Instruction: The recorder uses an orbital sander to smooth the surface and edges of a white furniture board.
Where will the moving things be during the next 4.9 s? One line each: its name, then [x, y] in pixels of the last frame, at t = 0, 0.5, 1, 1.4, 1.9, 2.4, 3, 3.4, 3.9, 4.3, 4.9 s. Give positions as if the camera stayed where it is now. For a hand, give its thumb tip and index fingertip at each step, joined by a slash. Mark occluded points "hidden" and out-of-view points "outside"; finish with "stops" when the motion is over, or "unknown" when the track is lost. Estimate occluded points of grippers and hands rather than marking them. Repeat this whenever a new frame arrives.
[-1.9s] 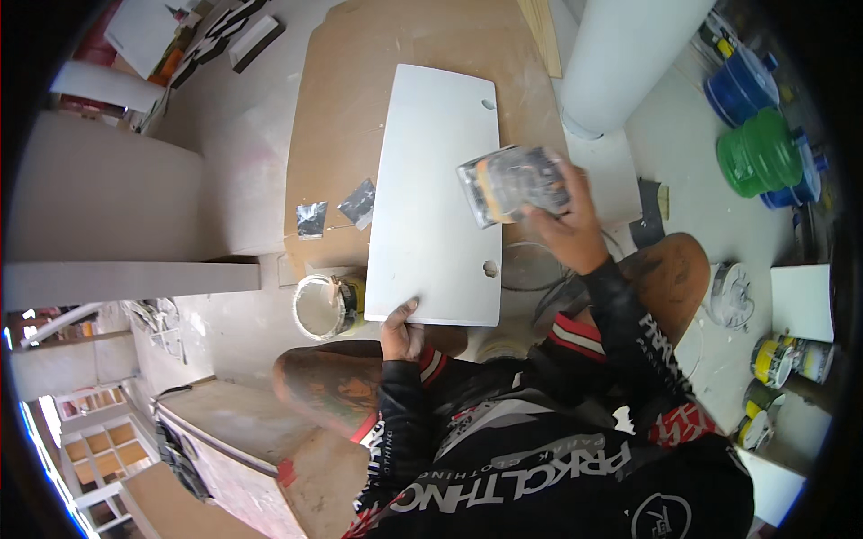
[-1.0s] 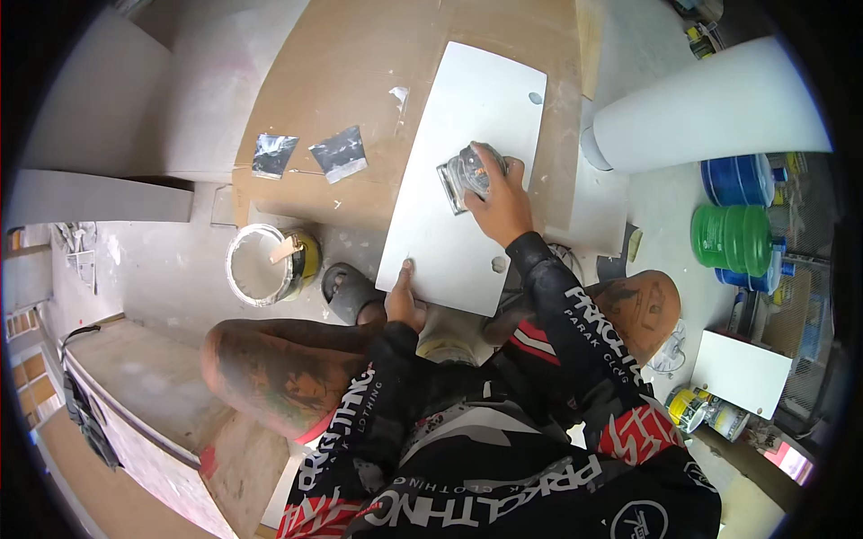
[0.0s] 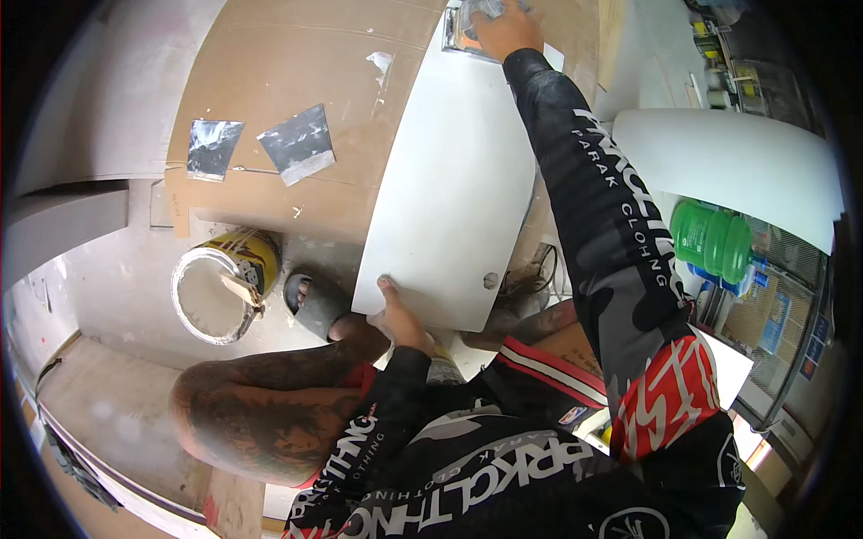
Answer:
white furniture board: [452, 168] [449, 177] [446, 187] [450, 173] [450, 176] [445, 178] [446, 172] [451, 176] [450, 176] [448, 172] [448, 165]
grey and orange orbital sander: [475, 24] [444, 65] [442, 95] [417, 149] [434, 79] [455, 27] [480, 82] [484, 84] [470, 98] [442, 174] [448, 126]
left hand: [376, 280]/[386, 283] [376, 275]/[391, 274] [395, 267]/[394, 274] [392, 268]/[388, 278] [393, 272]/[388, 281] [397, 268]/[392, 272] [391, 271]/[390, 274] [389, 273]/[386, 278] [392, 271]/[395, 275] [361, 285]/[379, 285] [357, 285]/[381, 277]
right hand: [470, 18]/outside [442, 66]/[456, 18] [442, 103]/[457, 53] [418, 166]/[423, 108] [436, 88]/[454, 38] [465, 20]/outside [512, 81]/[480, 41] [508, 80]/[475, 48] [496, 96]/[456, 64] [481, 174]/[424, 151] [478, 138]/[438, 86]

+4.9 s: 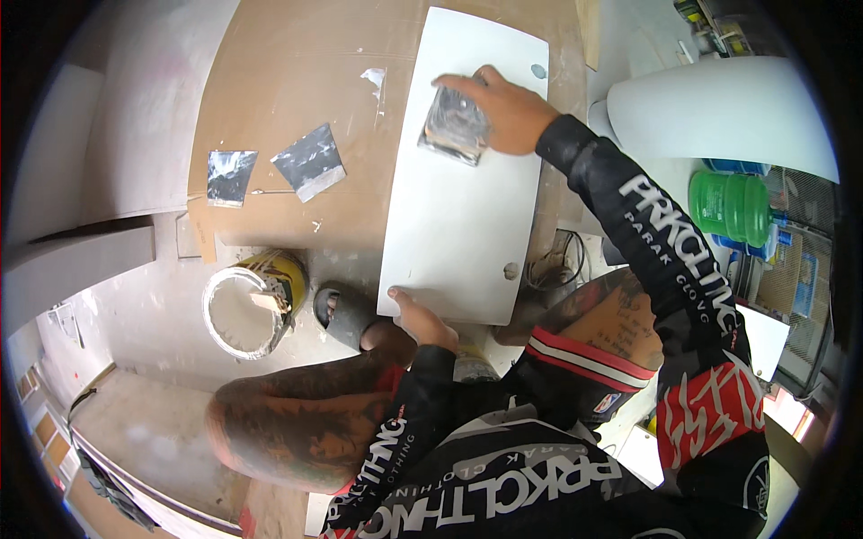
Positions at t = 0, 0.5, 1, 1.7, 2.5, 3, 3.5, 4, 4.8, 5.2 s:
grey and orange orbital sander: [456, 124] [452, 44] [452, 57] [440, 195] [449, 25] [528, 40] [501, 85] [452, 33] [437, 91] [436, 198]
right hand: [487, 131]/[440, 86] [453, 36]/[460, 2] [457, 48]/[460, 13] [445, 227]/[425, 175] [453, 14]/outside [530, 23]/[545, 14] [499, 87]/[509, 43] [452, 19]/outside [434, 102]/[436, 52] [437, 217]/[429, 164]

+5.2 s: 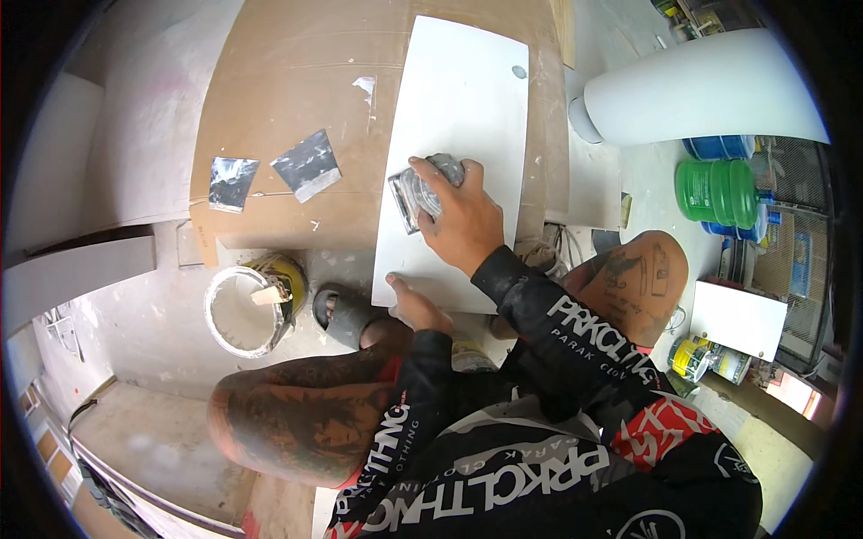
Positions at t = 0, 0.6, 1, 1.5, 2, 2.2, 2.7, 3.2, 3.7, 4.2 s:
white furniture board: [456, 162] [453, 165] [452, 163] [460, 164] [457, 159] [454, 160] [429, 178] [435, 164] [441, 175] [446, 170]
grey and orange orbital sander: [425, 191] [431, 76] [444, 47] [445, 59] [445, 205] [442, 244] [459, 90] [447, 194] [528, 188] [512, 249]
left hand: [386, 274]/[407, 277] [392, 277]/[410, 270] [392, 277]/[411, 273] [399, 273]/[420, 265] [387, 281]/[408, 279] [381, 286]/[403, 283] [380, 303]/[397, 293] [362, 285]/[353, 289] [411, 156]/[393, 126] [407, 152]/[392, 124]
right hand: [426, 210]/[416, 160] [429, 81]/[434, 37] [440, 37]/[452, 10] [447, 55]/[454, 17] [452, 233]/[441, 182] [447, 275]/[437, 225] [473, 92]/[480, 49] [437, 224]/[432, 170] [517, 211]/[529, 162] [505, 286]/[500, 243]

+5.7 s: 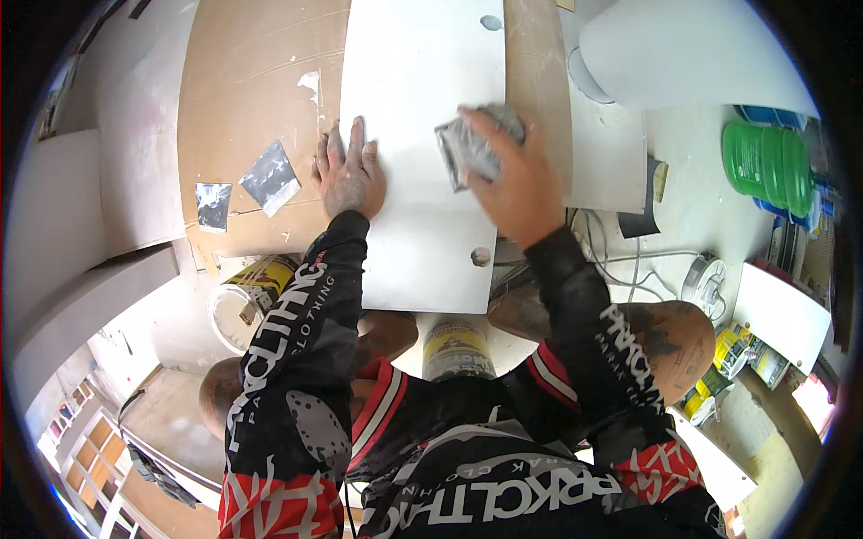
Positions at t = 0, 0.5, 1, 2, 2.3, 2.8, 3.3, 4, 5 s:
white furniture board: hidden [425, 142] [426, 140] [425, 130] [424, 130] [421, 131] [426, 134] [428, 136] [415, 164]
grey and orange orbital sander: [475, 146] [477, 14] [419, 17] outside outside outside [411, 102] outside [391, 81]
right hand: [477, 170]/[462, 112] [479, 12]/outside [417, 13]/outside outside outside outside [409, 123]/[395, 65] outside [389, 84]/[384, 27]

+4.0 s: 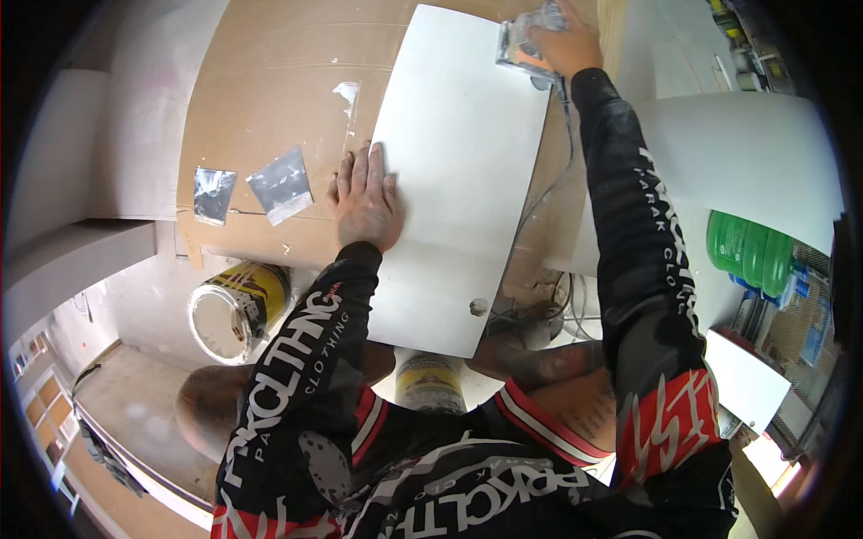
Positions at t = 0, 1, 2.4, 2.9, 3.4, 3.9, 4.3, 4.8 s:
white furniture board: [452, 178] [434, 203] [430, 186] [398, 164] [480, 194] [453, 172] [449, 164] [451, 158]
grey and orange orbital sander: [530, 43] [436, 118] [583, 303] [608, 300] [626, 320] [541, 295] [497, 262] [509, 154]
left hand: [389, 179]/[374, 147] [366, 297]/[342, 301] [353, 286]/[360, 266] [324, 302]/[303, 263] [463, 313]/[513, 292] [446, 302]/[462, 272] [379, 243]/[334, 217] [387, 196]/[354, 162]
right hand: [532, 45]/[533, 16] [434, 120]/[446, 60] [587, 318]/[640, 277] [607, 313]/[659, 282] [633, 335]/[676, 309] [539, 309]/[587, 276] [488, 283]/[516, 234] [510, 164]/[540, 114]

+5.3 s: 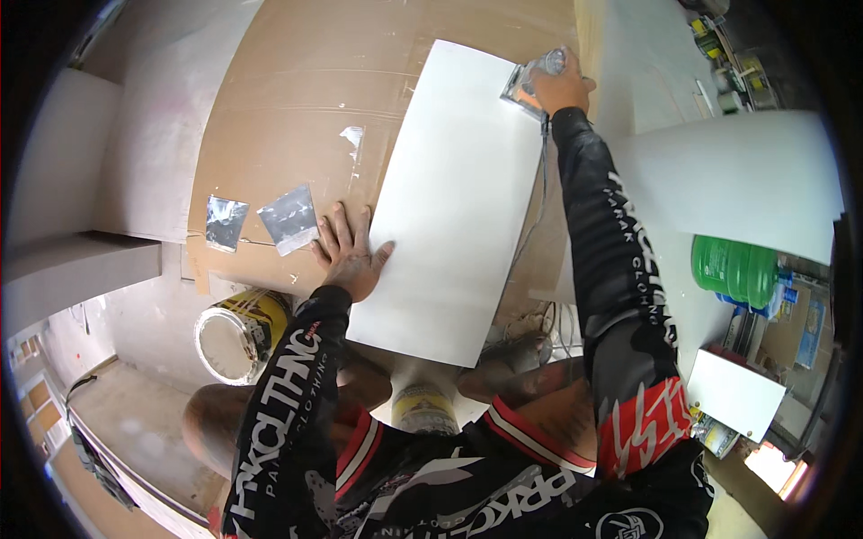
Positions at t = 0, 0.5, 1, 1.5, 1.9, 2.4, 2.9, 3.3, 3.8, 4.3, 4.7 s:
grey and orange orbital sander: [531, 84] [455, 45] [405, 142] [440, 118] [483, 49] [456, 142] [442, 97] [507, 75] [458, 209] [515, 90] [540, 87]
right hand: [532, 70]/[562, 50] [452, 46]/[453, 33] [402, 155]/[408, 99] [437, 122]/[458, 71] [476, 34]/[504, 6] [454, 148]/[473, 96] [439, 97]/[462, 51] [502, 60]/[529, 35] [450, 224]/[473, 168] [512, 81]/[542, 49] [541, 71]/[571, 49]

